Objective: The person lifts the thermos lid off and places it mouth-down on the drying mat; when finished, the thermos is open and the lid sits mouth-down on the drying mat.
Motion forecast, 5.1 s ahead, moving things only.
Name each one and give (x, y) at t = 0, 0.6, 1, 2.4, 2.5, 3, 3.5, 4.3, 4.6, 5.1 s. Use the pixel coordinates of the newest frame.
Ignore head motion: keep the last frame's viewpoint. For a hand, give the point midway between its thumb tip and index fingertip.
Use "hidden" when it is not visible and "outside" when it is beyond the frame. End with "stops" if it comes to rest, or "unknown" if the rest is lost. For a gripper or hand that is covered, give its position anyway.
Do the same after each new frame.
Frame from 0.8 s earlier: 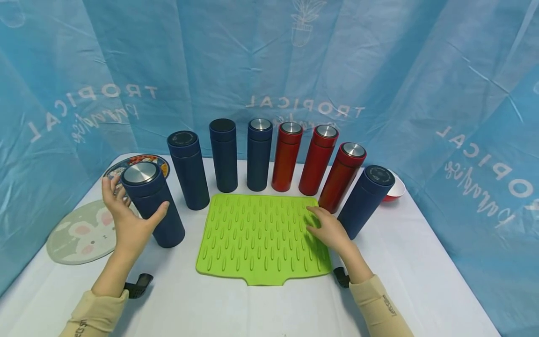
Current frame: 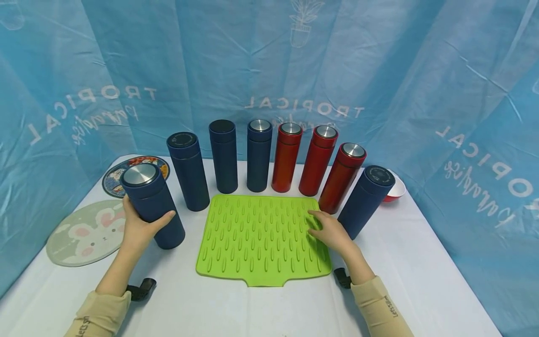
navy blue thermos body: (158, 212) (160, 211) (178, 208) (202, 215) (203, 215) (210, 213) (215, 212) stops
navy thermos lid with silver top: (142, 179) (150, 179) (199, 184) (254, 209) (255, 210) (262, 208) (267, 207) stops
left hand: (151, 198) (156, 198) (183, 199) (224, 212) (225, 212) (232, 210) (236, 209) stops

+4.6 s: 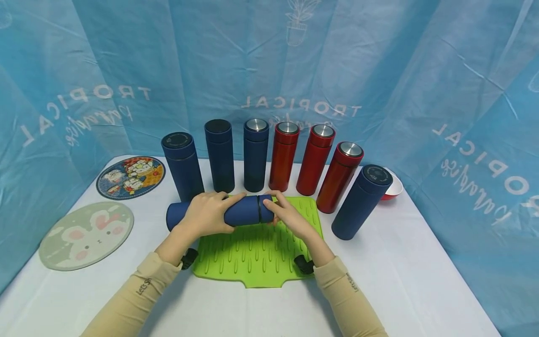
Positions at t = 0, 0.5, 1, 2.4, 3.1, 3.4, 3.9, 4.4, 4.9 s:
right hand: (259, 199) (260, 204) (260, 204) (263, 210) (265, 194) (262, 204) (263, 204) stops

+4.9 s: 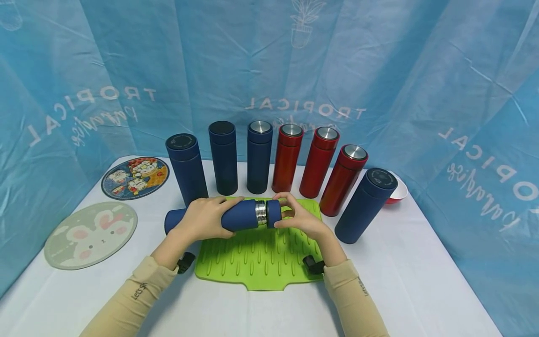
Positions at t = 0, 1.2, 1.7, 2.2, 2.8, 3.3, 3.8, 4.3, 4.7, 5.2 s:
navy blue thermos body: (213, 218) (191, 204) (168, 201) (162, 204) stops
navy thermos lid with silver top: (274, 213) (275, 210) (274, 211) (274, 211) (272, 206) (263, 199) (244, 197) (229, 197) (224, 200) (224, 204)
left hand: (234, 215) (197, 194) (165, 188) (156, 190) unknown
right hand: (268, 210) (270, 205) (269, 205) (269, 205) (266, 200) (256, 194) (236, 193) (221, 195) (216, 198) (217, 202)

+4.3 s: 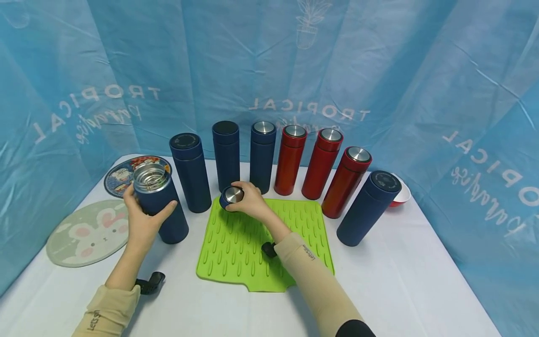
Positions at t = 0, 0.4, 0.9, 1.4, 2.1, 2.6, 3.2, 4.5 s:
left hand: (153, 190) (153, 190) (153, 190) (153, 190) (150, 189) (150, 189) (150, 190) (197, 192)
right hand: (223, 195) (219, 198) (219, 202) (218, 202) (228, 192) (238, 188) (253, 191) (277, 196)

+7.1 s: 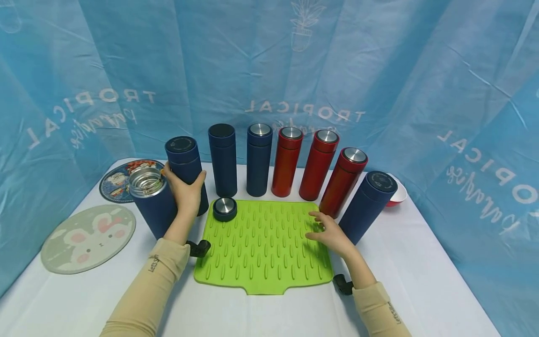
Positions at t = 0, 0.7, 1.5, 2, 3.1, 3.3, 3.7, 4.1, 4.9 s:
navy blue thermos body: (190, 183) (194, 184) (223, 198) (227, 203) (228, 211) stops
navy thermos lid with black top: (181, 150) (193, 150) (261, 183) (276, 199) (280, 211) (279, 212) stops
left hand: (182, 165) (192, 163) (241, 190) (251, 200) (254, 213) stops

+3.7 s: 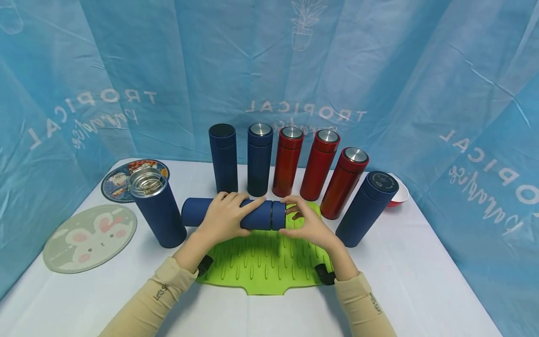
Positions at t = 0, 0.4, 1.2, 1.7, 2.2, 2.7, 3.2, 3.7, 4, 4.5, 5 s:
right hand: (274, 214) (273, 214) (275, 203) (273, 213) (281, 197) (278, 207) (277, 211) (276, 213) (281, 202) (278, 209) (279, 211)

